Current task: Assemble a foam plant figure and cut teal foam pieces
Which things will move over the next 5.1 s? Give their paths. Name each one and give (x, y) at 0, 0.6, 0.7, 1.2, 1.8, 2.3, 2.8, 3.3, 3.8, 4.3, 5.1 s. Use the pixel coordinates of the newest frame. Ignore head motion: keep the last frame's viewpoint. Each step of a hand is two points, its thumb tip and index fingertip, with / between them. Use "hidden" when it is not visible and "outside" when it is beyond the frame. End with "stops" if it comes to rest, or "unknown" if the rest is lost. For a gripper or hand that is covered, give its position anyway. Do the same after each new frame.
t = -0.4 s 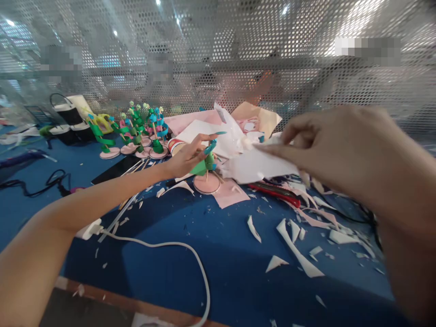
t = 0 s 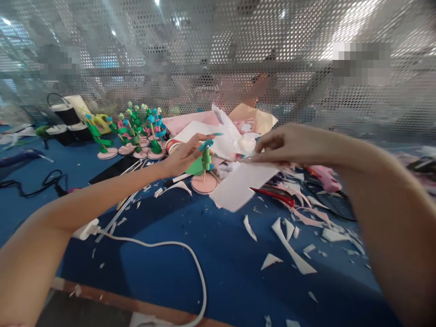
white foam sheet with a notch: (244, 182) (222, 174) stops
green foam plant figure with teal flower and pink base: (206, 162) (205, 166) (205, 165) (205, 164) (205, 163) (206, 153) (192, 118) (200, 141) (203, 148) stops
left hand: (204, 150)/(215, 140) (210, 157)/(213, 140) (210, 155)/(213, 140) (211, 159)/(215, 132) (204, 175)/(213, 154) (209, 167)/(212, 146) (196, 133)/(193, 112) (206, 151)/(203, 133) (205, 159)/(203, 146) (206, 159)/(203, 155) (206, 159)/(203, 155)
right hand: (248, 160)/(259, 166) (241, 129)/(248, 125) (240, 122)/(240, 132) (235, 131)/(225, 146) (244, 136)/(233, 141) (243, 138)/(232, 142) (228, 145)/(221, 148) (218, 156)/(207, 156) (213, 166)/(209, 160) stops

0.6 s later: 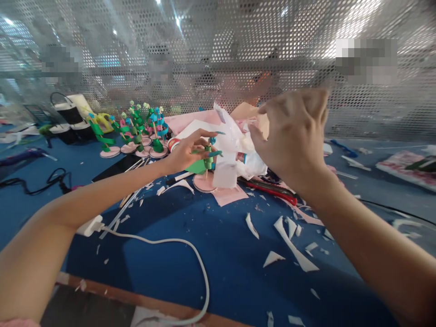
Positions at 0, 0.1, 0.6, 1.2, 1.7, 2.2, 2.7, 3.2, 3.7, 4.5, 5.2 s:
green foam plant figure with teal flower and pink base: (208, 163) (208, 163) (208, 162) (208, 161) (209, 151) (196, 116) (204, 139) (206, 146) (207, 147) stops
left hand: (213, 155)/(216, 138) (213, 153)/(216, 138) (214, 157)/(219, 130) (207, 173)/(215, 152) (212, 165)/(215, 145) (199, 131)/(197, 110) (209, 149)/(206, 131) (208, 157)/(206, 144) (209, 157)/(206, 153) stops
right hand: (245, 126)/(252, 123) (244, 120)/(244, 130) (238, 129)/(228, 144) (247, 134)/(236, 139) (246, 136)/(235, 140) (231, 143)/(224, 146) (221, 154)/(210, 154) (216, 164)/(212, 158) (212, 163)/(211, 160) (214, 164)/(213, 160) (221, 166)/(214, 157)

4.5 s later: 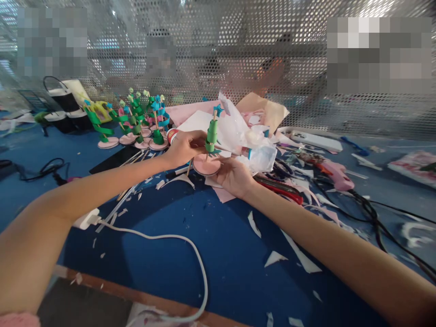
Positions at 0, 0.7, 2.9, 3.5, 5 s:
green foam plant figure with teal flower and pink base: (211, 140) (213, 142) (246, 117) (229, 146) (206, 144)
left hand: (212, 150)/(209, 146) (216, 152)/(212, 146) (198, 149)/(199, 133) (222, 155)/(228, 121) (211, 154)/(204, 152)
right hand: (217, 159)/(216, 155) (225, 161)/(217, 152) (241, 141)/(243, 133) (215, 156)/(213, 147) (216, 162)/(216, 155)

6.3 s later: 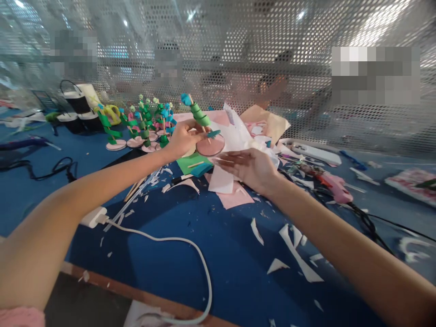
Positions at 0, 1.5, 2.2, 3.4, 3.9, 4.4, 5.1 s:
white foam sheet with a notch: (222, 178) (289, 157) (256, 171) (234, 160) (237, 161) (240, 159) (226, 190)
green foam plant figure with teal flower and pink base: (202, 122) (206, 148) stops
left hand: (214, 135)/(206, 133) (212, 158)/(206, 157) (209, 159)/(209, 155) (206, 157)/(205, 157) stops
right hand: (236, 155)/(228, 152) (278, 135)/(306, 151) (261, 164)/(262, 156) (234, 155)/(251, 131) (232, 154)/(245, 135) (230, 155)/(241, 138) (230, 158)/(239, 140)

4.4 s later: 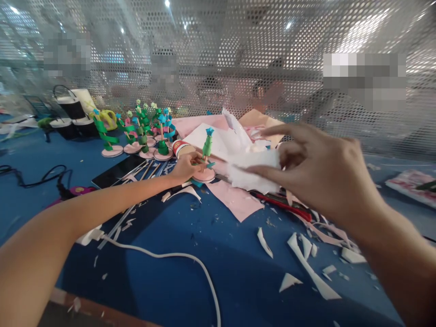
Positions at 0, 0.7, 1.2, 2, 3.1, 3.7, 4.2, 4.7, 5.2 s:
white foam sheet with a notch: (253, 171) (238, 206) (255, 164) (260, 164) (264, 153) (267, 151) (228, 199) (231, 184) (266, 145)
right hand: (242, 167)/(251, 147) (242, 170)/(249, 149) (251, 155)/(263, 137) (255, 153)/(268, 133) (271, 157)/(275, 140) (273, 152)/(279, 134) (251, 177)/(251, 157) (254, 168)/(255, 148) (276, 143)/(284, 125)

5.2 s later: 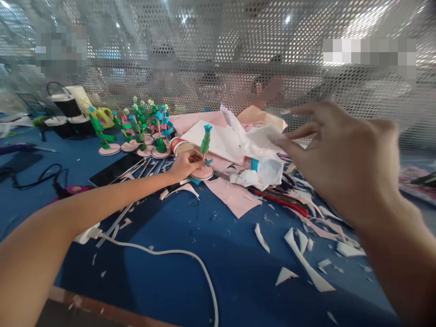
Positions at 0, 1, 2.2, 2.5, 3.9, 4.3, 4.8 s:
white foam sheet with a notch: (262, 141) (270, 126) (245, 146) (235, 155) (230, 171) (230, 169) (237, 150)
right hand: (272, 139)/(281, 121) (270, 134)/(276, 124) (253, 145)/(258, 134) (249, 147)/(255, 135) (252, 145)/(261, 132) (256, 143)/(266, 125) (255, 142)/(270, 125)

